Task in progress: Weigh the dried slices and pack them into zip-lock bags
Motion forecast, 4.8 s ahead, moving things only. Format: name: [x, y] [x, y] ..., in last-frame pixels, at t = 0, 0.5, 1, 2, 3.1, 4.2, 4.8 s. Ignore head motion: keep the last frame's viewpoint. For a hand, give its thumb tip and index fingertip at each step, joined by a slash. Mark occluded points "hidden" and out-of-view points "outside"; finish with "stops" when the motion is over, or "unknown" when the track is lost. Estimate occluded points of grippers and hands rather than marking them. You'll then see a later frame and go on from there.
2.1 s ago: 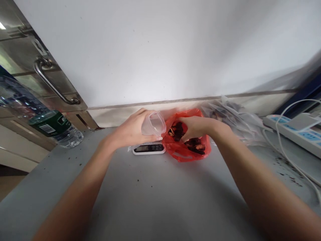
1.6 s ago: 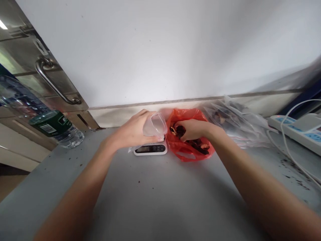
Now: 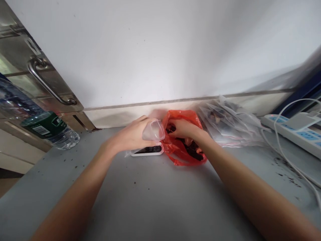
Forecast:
clear zip-lock bag: [152, 132] [152, 133] [153, 134] [151, 132] [155, 137] [155, 137] [149, 128]
handful of dark dried slices: hidden hidden hidden hidden hidden [164, 128] [138, 130]
left hand: [160, 143]/[160, 124] [161, 143]/[160, 124] [162, 146]/[162, 125] [168, 135]/[158, 118] [169, 146]/[164, 130] [171, 147]/[163, 128] [154, 136]/[159, 113]
right hand: [170, 136]/[166, 131] [167, 135]/[165, 134] [181, 133]/[178, 135] [184, 133]/[182, 135] [184, 137]/[183, 137] [166, 132]/[164, 136] [159, 124]/[162, 120]

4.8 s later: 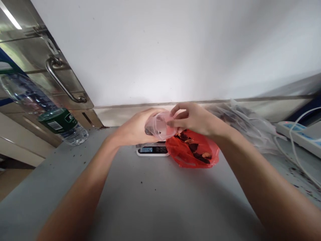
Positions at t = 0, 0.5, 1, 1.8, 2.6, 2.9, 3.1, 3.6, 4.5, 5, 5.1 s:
clear zip-lock bag: [157, 128] [153, 135] [152, 136] [155, 136] [155, 134] [154, 133] [154, 132] [156, 138] [155, 136] [148, 125] [150, 129]
handful of dark dried slices: [149, 130] [149, 132] [149, 134] [149, 134] [147, 131] [147, 130] [146, 130] [152, 131] [151, 134] [150, 136] [153, 142]
left hand: [164, 137]/[168, 114] [141, 131]/[147, 120] [135, 122]/[143, 119] [151, 136]/[149, 133] [159, 128]/[157, 134] [158, 123]/[157, 129] [150, 134]/[154, 129] [145, 131]/[153, 133] [148, 148]/[152, 136] [142, 112]/[140, 110] [142, 109]/[141, 106]
right hand: [168, 125]/[172, 121] [166, 144]/[184, 140] [191, 145]/[190, 140] [190, 136]/[190, 136] [164, 136]/[157, 138] [168, 135]/[163, 141] [166, 136]/[163, 142] [191, 138]/[204, 136] [184, 134]/[191, 138] [160, 123]/[162, 128] [159, 113]/[166, 118]

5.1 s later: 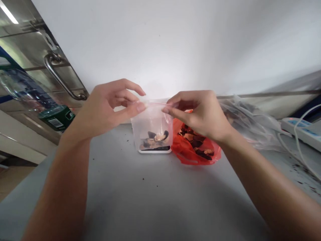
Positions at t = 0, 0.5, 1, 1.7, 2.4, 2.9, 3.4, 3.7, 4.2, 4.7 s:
clear zip-lock bag: [152, 126] [151, 119] [168, 120] [173, 125] [173, 132] [167, 133] [166, 133] [172, 130] [183, 133] [184, 128]
handful of dark dried slices: [155, 139] [145, 132] [165, 136] [171, 137] [172, 143] [163, 144] [164, 145] [172, 140] [184, 143] [177, 142]
left hand: [144, 104]/[143, 102] [140, 96]/[138, 99] [146, 101]/[145, 106] [164, 110]/[163, 116] [163, 113]/[161, 123] [162, 114]/[160, 124] [167, 117]/[161, 130] [162, 115]/[162, 124] [165, 115]/[164, 125] [175, 126]/[170, 126]
right hand: [161, 109]/[168, 115] [169, 113]/[181, 115] [188, 104]/[200, 108] [190, 113]/[197, 119] [179, 118]/[183, 124] [182, 119]/[188, 124] [181, 122]/[191, 126] [186, 119]/[194, 125] [183, 120]/[196, 128] [183, 110]/[200, 115]

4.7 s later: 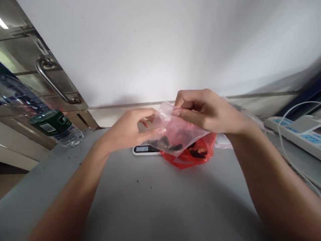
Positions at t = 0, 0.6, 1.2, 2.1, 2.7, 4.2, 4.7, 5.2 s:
clear zip-lock bag: [173, 131] [168, 122] [250, 82] [235, 115] stops
handful of dark dried slices: [168, 143] [152, 133] [234, 78] [224, 105] stops
left hand: [165, 128]/[161, 129] [159, 132]/[155, 126] [185, 129]/[181, 130] [199, 146]/[198, 143] [148, 152]/[150, 159] [149, 151]/[154, 148] [149, 151]/[154, 149] [150, 152]/[155, 151]
right hand: [172, 113]/[187, 118] [175, 125]/[178, 122] [259, 99]/[241, 84] [218, 123]/[208, 128] [185, 127]/[191, 142] [195, 135]/[185, 132] [190, 138]/[181, 140] [190, 137]/[179, 140]

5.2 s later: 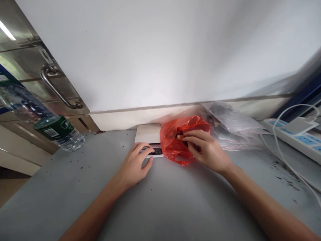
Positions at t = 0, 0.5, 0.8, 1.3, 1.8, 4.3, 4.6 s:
clear zip-lock bag: [230, 118] [230, 118] [230, 118] [230, 118] [230, 118] [160, 124] [162, 134]
handful of dark dried slices: [221, 108] [221, 108] [221, 108] [221, 108] [221, 108] [149, 125] hidden
left hand: [150, 155]/[155, 154] [151, 156]/[157, 155] [153, 159]/[159, 157] [155, 161]/[164, 158] [159, 165]/[167, 164] [152, 111]/[144, 106] [166, 125]/[156, 130]
right hand: [188, 140]/[178, 143] [189, 138]/[180, 141] [190, 138]/[179, 140] [190, 139]/[178, 141] [190, 139]/[179, 135] [175, 129]/[184, 131] [168, 132]/[178, 134]

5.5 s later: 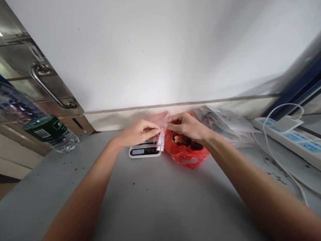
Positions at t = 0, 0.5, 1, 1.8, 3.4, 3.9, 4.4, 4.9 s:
clear zip-lock bag: [159, 133] [155, 127] [159, 122] [185, 121] [169, 116] [140, 121] [99, 143] [113, 154]
handful of dark dried slices: hidden [152, 133] [152, 125] [171, 120] hidden hidden hidden hidden
left hand: [162, 132]/[153, 142] [147, 124]/[144, 133] [145, 108]/[146, 111] [175, 113]/[172, 115] unknown
right hand: [158, 128]/[168, 132] [164, 128]/[176, 130] [163, 134]/[157, 116] [200, 123]/[196, 119] [180, 123]/[190, 128] [153, 115]/[164, 122] [114, 141]/[115, 146] [121, 172]/[124, 167]

